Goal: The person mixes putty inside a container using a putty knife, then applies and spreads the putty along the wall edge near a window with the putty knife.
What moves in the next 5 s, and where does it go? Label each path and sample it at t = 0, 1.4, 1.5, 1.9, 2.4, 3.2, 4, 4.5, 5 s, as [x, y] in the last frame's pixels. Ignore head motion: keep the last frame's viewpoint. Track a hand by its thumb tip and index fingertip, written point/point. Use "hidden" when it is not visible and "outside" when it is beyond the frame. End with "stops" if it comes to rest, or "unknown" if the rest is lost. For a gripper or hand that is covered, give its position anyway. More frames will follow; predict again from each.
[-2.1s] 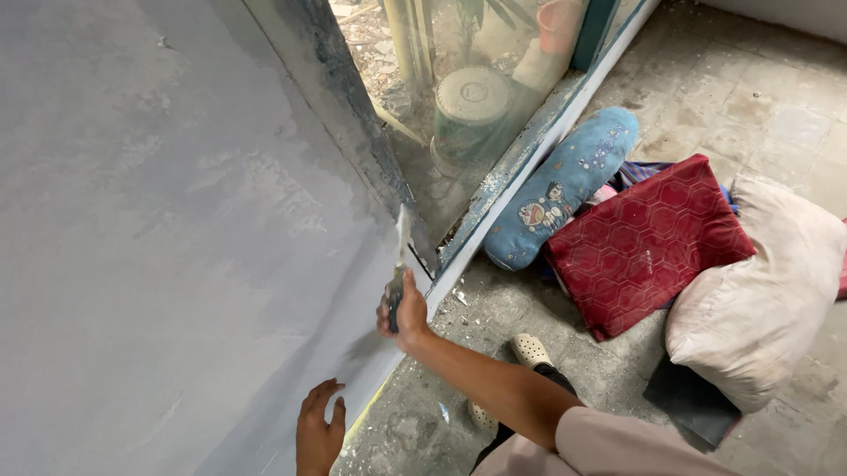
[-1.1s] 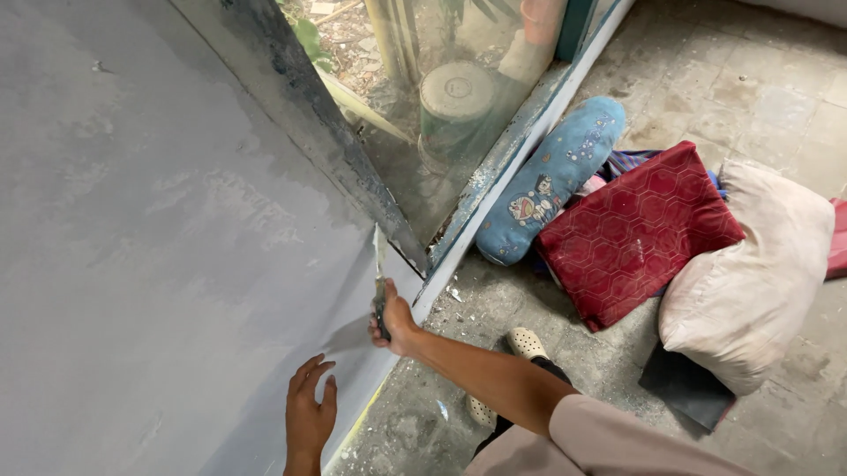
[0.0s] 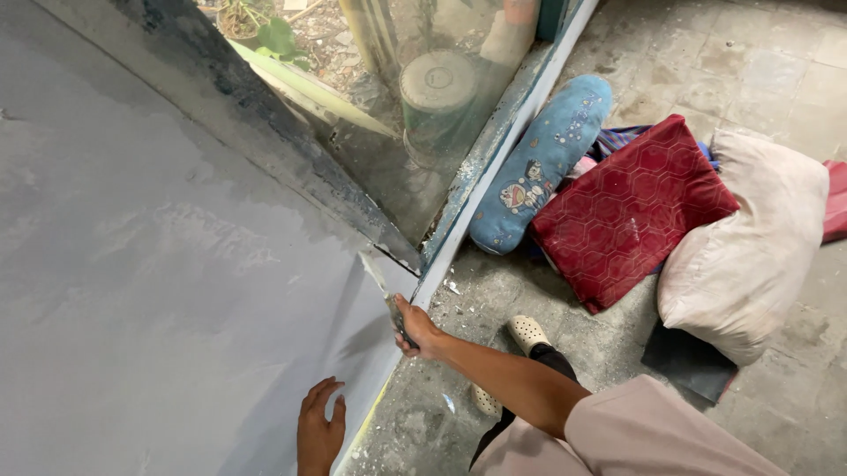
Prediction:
putty knife: [388, 297] [382, 290] [387, 292] [381, 303] [414, 243] [421, 180] [413, 166] [397, 215] [394, 230]
left hand: [339, 397]/[340, 384] [353, 409]/[353, 394] [347, 411]/[348, 397] [350, 403]/[350, 389] [343, 417]/[342, 403] [380, 352]/[375, 342] [378, 340]/[374, 330] [375, 332]/[372, 321] [349, 372]/[348, 359]
right hand: [402, 293]/[398, 325] [396, 294]/[383, 322] [401, 295]/[393, 324] [400, 305]/[392, 334] [430, 252]/[439, 241] [434, 179]/[434, 164] [425, 163]/[429, 147] [412, 221]/[416, 222] [410, 233]/[415, 239]

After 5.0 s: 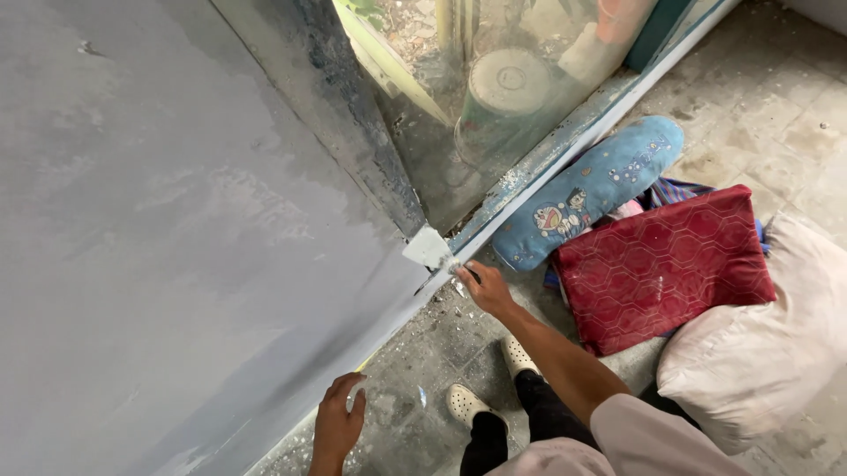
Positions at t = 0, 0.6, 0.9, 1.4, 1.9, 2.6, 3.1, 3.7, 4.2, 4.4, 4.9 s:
putty knife: [442, 258] [447, 267] [420, 273] [439, 284] [441, 275] [463, 271] [457, 229] [476, 230] [452, 259] [466, 273] [457, 262]
left hand: [360, 393]/[362, 377] [353, 377]/[355, 362] [360, 380]/[363, 365] [361, 391]/[363, 377] [361, 398]/[363, 384] [366, 401]/[369, 386] [373, 391]/[375, 376] [374, 392]/[375, 377] [388, 385]/[390, 372] [381, 385]/[384, 371] [350, 351]/[352, 335]
right hand: [458, 268]/[460, 273] [465, 278]/[467, 281] [433, 284]/[439, 293] [452, 296]/[457, 303] [454, 283]/[458, 287] [477, 280]/[483, 273] [474, 232]/[487, 219] [491, 237]/[503, 226] [469, 269]/[477, 267] [482, 287]/[487, 280] [471, 274]/[477, 280]

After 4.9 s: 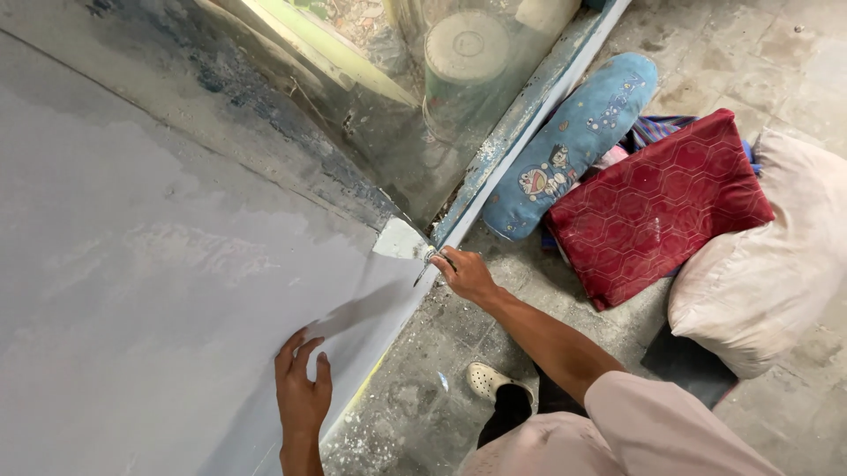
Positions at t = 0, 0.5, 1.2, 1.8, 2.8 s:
putty knife: [418, 249] [431, 240] [394, 242] [400, 241] [407, 236]
left hand: [321, 356]/[321, 340] [324, 356]/[323, 342] [351, 327]/[349, 316] [356, 331]/[354, 322] [364, 328]/[361, 319]
right hand: [433, 259]/[442, 263] [447, 252]/[456, 251] [412, 253]/[417, 253] [417, 243]/[422, 228] [427, 238]/[430, 223]

